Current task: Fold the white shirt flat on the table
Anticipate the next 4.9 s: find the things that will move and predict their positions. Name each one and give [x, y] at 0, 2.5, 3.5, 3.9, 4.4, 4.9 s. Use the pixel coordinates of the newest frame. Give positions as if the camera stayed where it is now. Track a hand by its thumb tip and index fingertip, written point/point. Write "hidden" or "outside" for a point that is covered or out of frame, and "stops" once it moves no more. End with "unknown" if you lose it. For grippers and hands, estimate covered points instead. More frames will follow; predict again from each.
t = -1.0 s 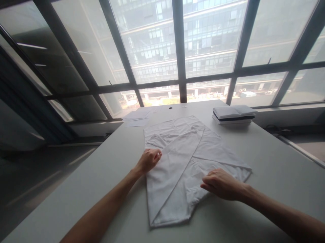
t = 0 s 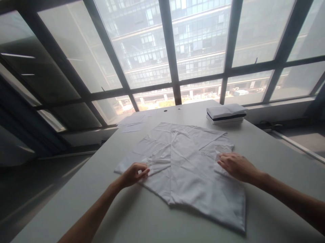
white shirt: [186, 164] [180, 161] [182, 148] stops
left hand: [149, 168]/[145, 176] [120, 182]/[124, 183] [133, 157]/[132, 161] [133, 159]/[132, 161] [165, 173]/[166, 160] [147, 165]/[145, 158]
right hand: [219, 162]/[222, 166] [248, 171]/[243, 168] [226, 144]/[229, 143] [225, 146]/[226, 144] [211, 166]/[202, 157] [211, 171]/[202, 158]

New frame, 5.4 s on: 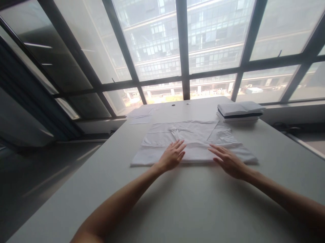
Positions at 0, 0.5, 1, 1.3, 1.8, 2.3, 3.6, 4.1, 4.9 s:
white shirt: [192, 142] [192, 142] [192, 142] [192, 142] [192, 142] [192, 142] [190, 149] [190, 151] [190, 152]
left hand: [184, 153]/[186, 145] [192, 157]/[194, 147] [192, 157]/[193, 148] [167, 156]/[167, 148] [162, 166]/[167, 158] [160, 171]/[165, 157] [165, 170]/[167, 156] [162, 166]/[164, 155] [163, 171]/[166, 160]
right hand: [214, 159]/[206, 150] [192, 157]/[189, 145] [226, 152]/[219, 141] [226, 153]/[220, 142] [226, 153]/[220, 142] [226, 153]/[220, 143] [220, 161]/[220, 163] unknown

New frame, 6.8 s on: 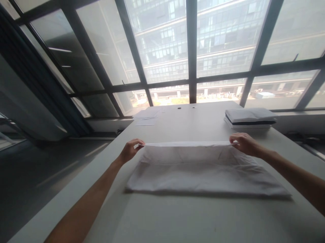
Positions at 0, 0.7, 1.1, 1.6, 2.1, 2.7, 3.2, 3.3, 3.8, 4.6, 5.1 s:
left hand: [145, 145]/[144, 146] [144, 155]/[152, 154] [189, 148]/[189, 141] [169, 149]/[170, 142] [156, 147]/[157, 141] [155, 146]/[156, 141] [150, 153]/[148, 152] [149, 157]/[146, 156] [144, 165]/[140, 161] [167, 155]/[169, 148] [174, 158]/[175, 149]
right hand: [234, 143]/[233, 145] [240, 152]/[234, 155] [202, 145]/[199, 140] [197, 152]/[194, 144] [202, 148]/[203, 142] [246, 138]/[243, 136] [246, 142]/[245, 140] stops

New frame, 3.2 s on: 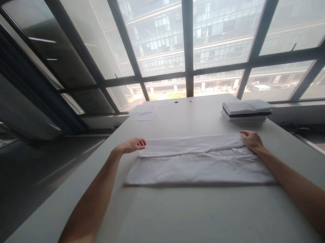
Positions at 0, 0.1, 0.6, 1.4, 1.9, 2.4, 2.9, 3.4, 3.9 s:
left hand: [147, 148]/[145, 147] [146, 152]/[143, 151] [141, 160]/[137, 157] [164, 150]/[166, 143] [171, 152]/[172, 144] [174, 153]/[175, 145] [181, 162]/[183, 153] [182, 162]/[183, 153] [178, 161]/[181, 154]

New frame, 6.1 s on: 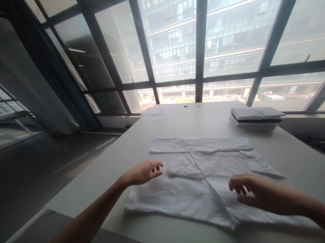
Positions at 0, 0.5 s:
left hand: [161, 176]/[163, 171] [175, 163]/[172, 164]
right hand: [234, 193]/[230, 191] [187, 164]/[186, 154]

